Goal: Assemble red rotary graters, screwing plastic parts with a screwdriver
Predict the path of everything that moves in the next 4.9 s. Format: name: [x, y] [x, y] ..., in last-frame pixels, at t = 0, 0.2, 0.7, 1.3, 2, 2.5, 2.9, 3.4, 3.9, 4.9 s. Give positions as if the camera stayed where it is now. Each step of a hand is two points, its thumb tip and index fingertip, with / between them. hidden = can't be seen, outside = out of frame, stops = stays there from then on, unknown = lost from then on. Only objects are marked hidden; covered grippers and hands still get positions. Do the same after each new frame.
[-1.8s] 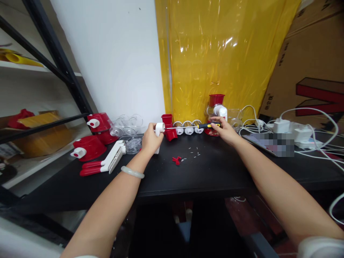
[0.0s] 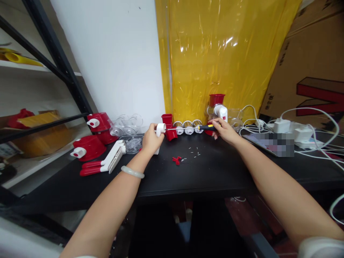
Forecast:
right hand: [211, 122]/[210, 122] [211, 125]/[213, 119] [211, 122]/[211, 122] [211, 123]/[211, 122] [210, 124]/[209, 124] [210, 126]/[210, 121] [209, 124]/[209, 124] [210, 124]/[213, 129] [209, 128]/[212, 126] [210, 124]/[213, 131]

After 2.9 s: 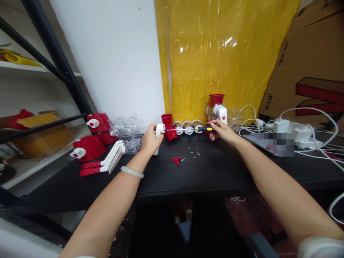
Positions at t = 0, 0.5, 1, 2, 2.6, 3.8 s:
right hand: [209, 125]/[209, 124] [210, 124]/[213, 129] [209, 128]/[212, 127] [209, 124]/[213, 131] [209, 126]/[213, 132] [210, 127]/[213, 123]

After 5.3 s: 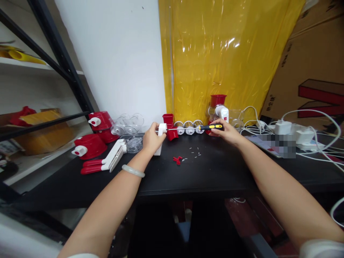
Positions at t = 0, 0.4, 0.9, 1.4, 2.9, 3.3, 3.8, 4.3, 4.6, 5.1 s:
right hand: [211, 130]/[213, 125] [211, 126]/[214, 132] [210, 131]/[213, 127] [211, 126]/[214, 132] [207, 134]/[211, 131] [209, 128]/[214, 135] [210, 130]/[213, 126] [211, 126]/[214, 131] [211, 130]/[214, 123] [210, 127]/[212, 130]

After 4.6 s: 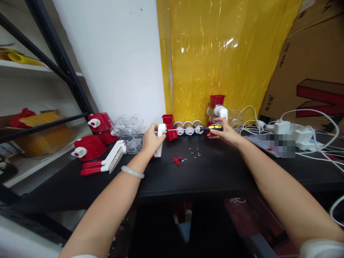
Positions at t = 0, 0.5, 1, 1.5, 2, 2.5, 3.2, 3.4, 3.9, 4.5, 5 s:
right hand: [210, 130]/[213, 123] [209, 128]/[211, 131] [209, 131]/[212, 124] [211, 125]/[214, 130] [208, 128]/[212, 125] [210, 127]/[213, 132] [209, 123]/[214, 134] [210, 123]/[214, 134] [210, 123]/[211, 133] [211, 124]/[211, 133] [208, 127]/[210, 129]

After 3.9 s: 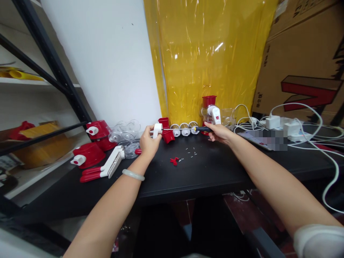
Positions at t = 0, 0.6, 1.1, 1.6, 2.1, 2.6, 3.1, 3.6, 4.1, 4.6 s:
right hand: [204, 123]/[205, 132] [204, 124]/[206, 132] [202, 127]/[204, 129] [202, 123]/[204, 131] [203, 123]/[205, 129] [200, 133]/[203, 128] [199, 139]/[200, 139] [202, 131]/[201, 128] [199, 135]/[201, 131] [198, 137]/[200, 135]

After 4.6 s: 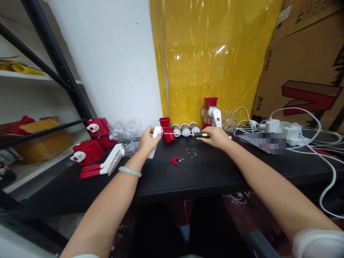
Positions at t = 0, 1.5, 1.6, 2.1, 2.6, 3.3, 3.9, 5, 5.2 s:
right hand: [199, 138]/[201, 135] [197, 142]/[201, 142] [197, 142]/[202, 143] [197, 143]/[203, 144] [196, 143]/[204, 144] [196, 144]/[204, 145] [198, 139]/[201, 136] [197, 145]/[202, 145] [197, 146]/[203, 146]

